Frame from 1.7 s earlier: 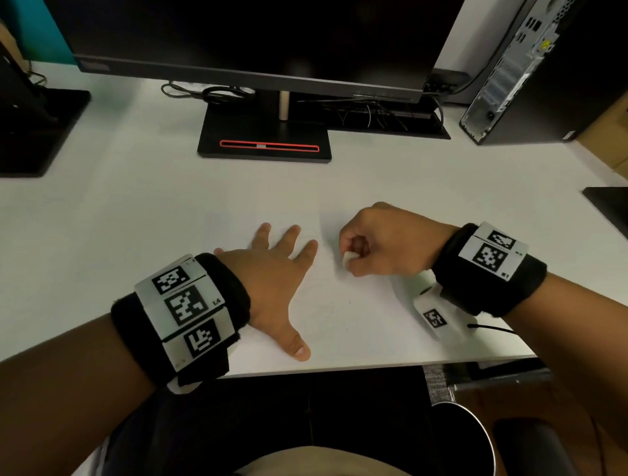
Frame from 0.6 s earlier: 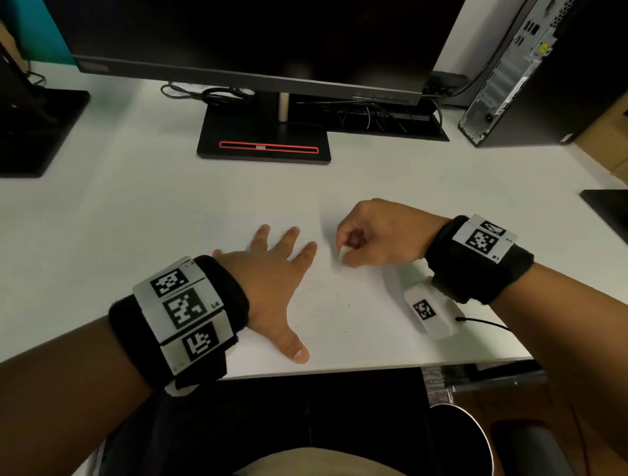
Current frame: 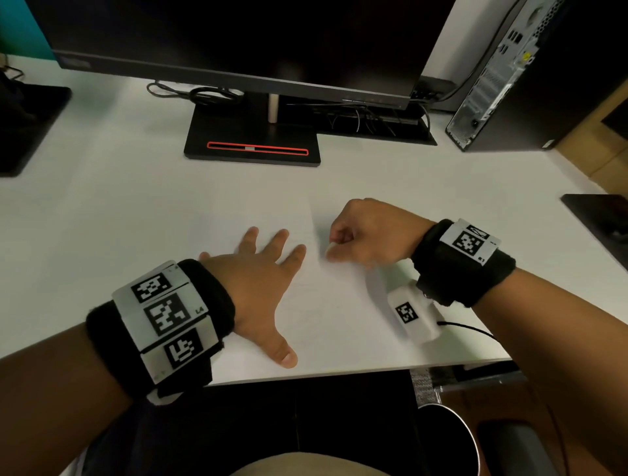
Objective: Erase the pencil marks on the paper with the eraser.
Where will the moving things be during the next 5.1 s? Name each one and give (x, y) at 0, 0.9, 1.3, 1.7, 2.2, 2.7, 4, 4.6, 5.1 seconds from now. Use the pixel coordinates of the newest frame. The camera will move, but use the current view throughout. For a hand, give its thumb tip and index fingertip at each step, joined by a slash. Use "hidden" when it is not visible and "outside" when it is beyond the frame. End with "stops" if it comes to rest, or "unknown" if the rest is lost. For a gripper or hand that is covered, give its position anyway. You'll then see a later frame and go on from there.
left hand: (289, 372)/(300, 250) (287, 373)/(300, 250) (290, 370)/(288, 245) stops
right hand: (330, 249)/(351, 251) (325, 242)/(356, 247) (321, 228)/(350, 236) (307, 233)/(336, 238) (306, 222)/(333, 228) (310, 231)/(338, 233) (295, 234)/(322, 237) (304, 245)/(330, 246) (312, 248)/(338, 250)

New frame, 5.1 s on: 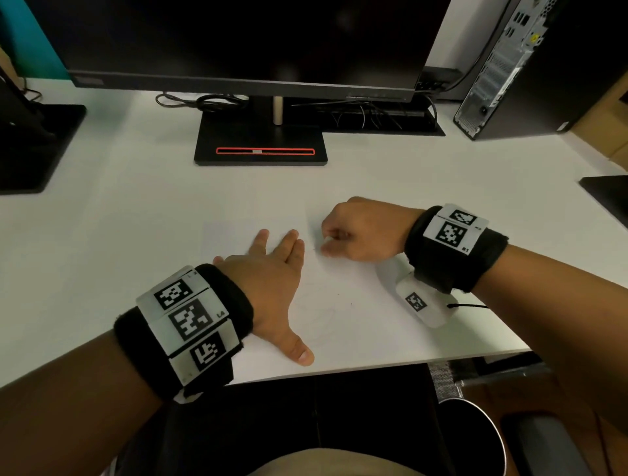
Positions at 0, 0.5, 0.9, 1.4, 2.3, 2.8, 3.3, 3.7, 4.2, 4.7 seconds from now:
small white eraser: hidden hidden (329, 269) (326, 263) (323, 286) (334, 289) (341, 304) (334, 311) (340, 307) (352, 274)
left hand: (307, 369)/(299, 245) (307, 370)/(299, 245) (307, 371)/(298, 246) (307, 370)/(299, 246) (307, 369)/(299, 245) (309, 367)/(299, 245) (312, 364)/(299, 243) (312, 363)/(300, 243) (313, 364)/(300, 244) (285, 360)/(294, 240)
right hand: (323, 246)/(350, 247) (332, 248)/(360, 247) (327, 269)/(354, 268) (324, 266)/(352, 264) (322, 288)/(344, 289) (332, 290)/(357, 291) (334, 304)/(362, 304) (331, 315)/(353, 315) (335, 312)/(359, 311) (350, 277)/(360, 292)

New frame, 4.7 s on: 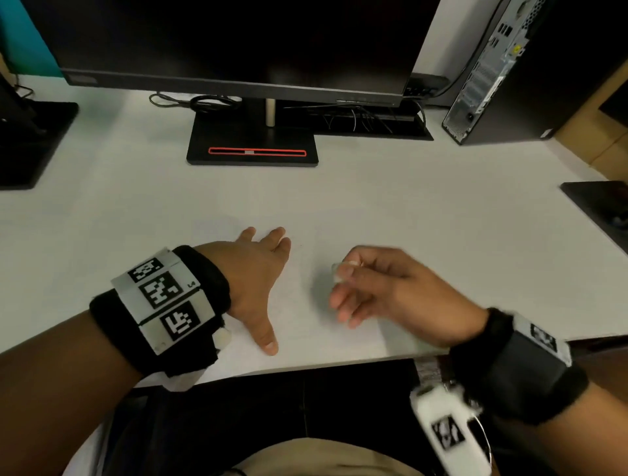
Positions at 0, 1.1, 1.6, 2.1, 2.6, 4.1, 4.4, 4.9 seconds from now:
small white eraser: (338, 271) (301, 290) (298, 272) (306, 243) (385, 273) (313, 251) (312, 241) (322, 230)
white sheet of paper: (292, 285) (292, 285) (292, 285) (292, 285) (292, 285) (293, 303) stops
left hand: (272, 354)/(284, 239) (278, 374)/(276, 245) (282, 369)/(261, 244) (281, 370)/(262, 244) (273, 361)/(254, 236) (278, 342)/(252, 248) stops
right hand: (335, 273)/(345, 288) (305, 283)/(301, 293) (301, 264)/(293, 277) (309, 237)/(295, 257) (384, 267)/(381, 274) (309, 252)/(327, 258) (309, 241)/(327, 247) (338, 230)/(363, 239)

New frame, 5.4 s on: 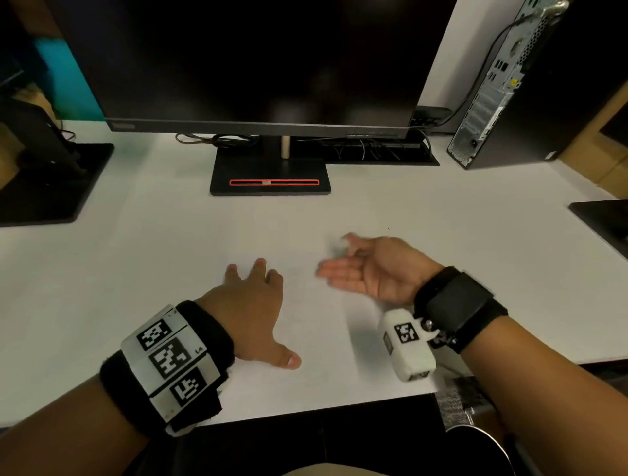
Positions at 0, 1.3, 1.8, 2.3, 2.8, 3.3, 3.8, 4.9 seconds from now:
small white eraser: (346, 244) hidden hidden hidden hidden hidden hidden (325, 310)
white sheet of paper: (311, 329) (305, 297) (303, 304) stops
left hand: (299, 365)/(273, 272) (296, 346)/(318, 271) (292, 360)/(317, 272) stops
right hand: (344, 238)/(332, 258) (346, 321)/(374, 337) (344, 302)/(370, 324) (339, 302)/(365, 324) (334, 310)/(362, 329) (324, 320)/(357, 339) (323, 319)/(355, 338) (328, 300)/(358, 316)

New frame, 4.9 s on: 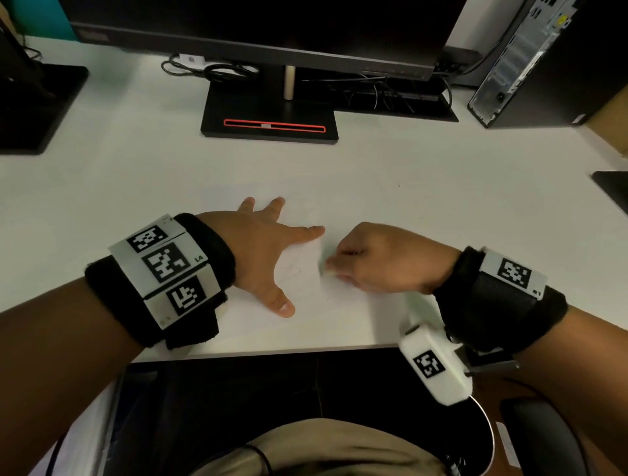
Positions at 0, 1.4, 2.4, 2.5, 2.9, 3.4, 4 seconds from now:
small white eraser: (327, 267) (407, 195) (324, 300) (323, 300) (326, 290) (367, 232) (412, 168)
left hand: (289, 318)/(320, 226) (267, 328)/(321, 226) (267, 333)/(313, 212) (267, 333)/(314, 213) (263, 337)/(317, 216) (265, 336)/(314, 215) (265, 336)/(305, 213)
right hand: (330, 257)/(362, 275) (405, 197)/(400, 210) (325, 290)/(350, 320) (325, 289)/(349, 316) (328, 279)/(355, 306) (351, 251)/(372, 281) (410, 169)/(404, 180)

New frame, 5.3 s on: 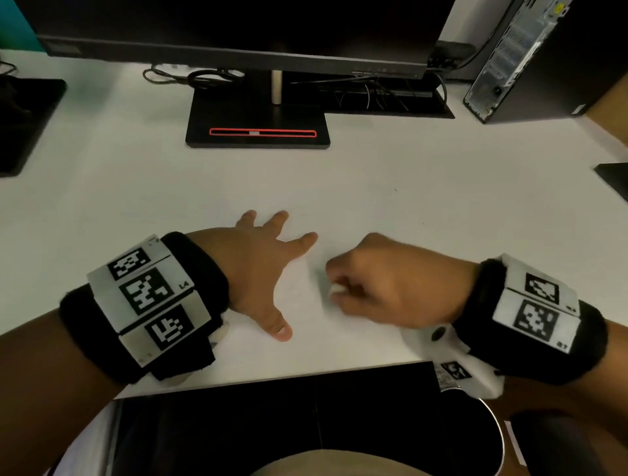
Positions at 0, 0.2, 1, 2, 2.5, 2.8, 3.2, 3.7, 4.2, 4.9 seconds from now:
small white eraser: (337, 291) (356, 260) (320, 291) (335, 233) (338, 256) (340, 275) (348, 237) (367, 226) (347, 224) (371, 213)
left hand: (284, 340)/(312, 234) (285, 340)/(314, 233) (286, 342)/(316, 236) (284, 342)/(304, 227) (283, 344)/(306, 227) (283, 342)/(299, 222) (284, 345)/(302, 220) (287, 349)/(294, 218) (292, 350)/(288, 214) (287, 351)/(303, 225)
right hand: (335, 291)/(361, 292) (351, 263)/(378, 263) (319, 291)/(345, 291) (329, 237)/(359, 239) (351, 233)/(382, 237) (333, 284)/(343, 289) (347, 236)/(343, 246) (367, 228)/(361, 240) (348, 219)/(336, 238) (368, 214)/(359, 224)

